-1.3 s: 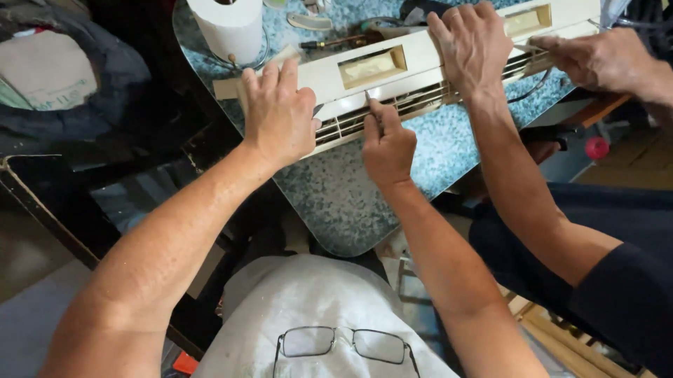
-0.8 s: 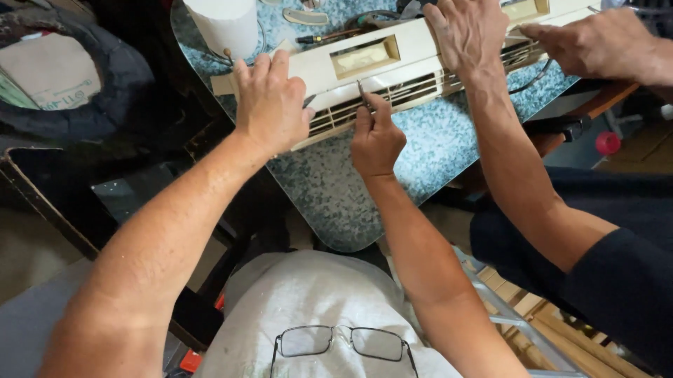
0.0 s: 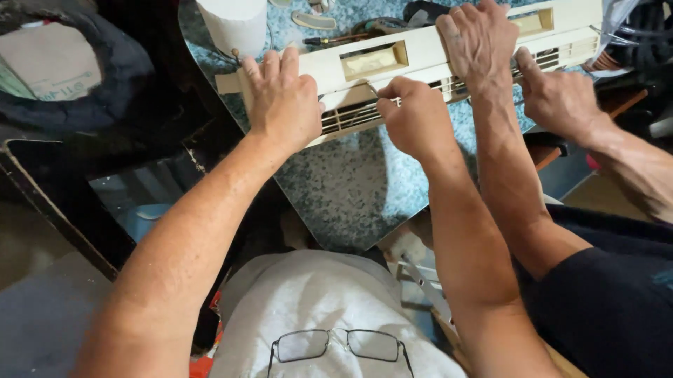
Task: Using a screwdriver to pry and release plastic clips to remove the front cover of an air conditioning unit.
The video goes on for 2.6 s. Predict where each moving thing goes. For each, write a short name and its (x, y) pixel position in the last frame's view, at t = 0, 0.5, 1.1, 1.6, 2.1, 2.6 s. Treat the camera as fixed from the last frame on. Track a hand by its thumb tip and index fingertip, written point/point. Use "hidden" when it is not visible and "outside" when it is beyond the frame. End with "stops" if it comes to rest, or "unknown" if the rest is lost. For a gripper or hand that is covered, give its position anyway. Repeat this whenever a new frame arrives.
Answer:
small metal screwdriver: (375, 92) (378, 79) (376, 77) (390, 100) (395, 81) (390, 94)
right hand: (383, 101)/(381, 106) (386, 80)/(386, 88) (384, 80)/(386, 84) (475, 34)/outside (397, 92)/(393, 79) (457, 38)/outside

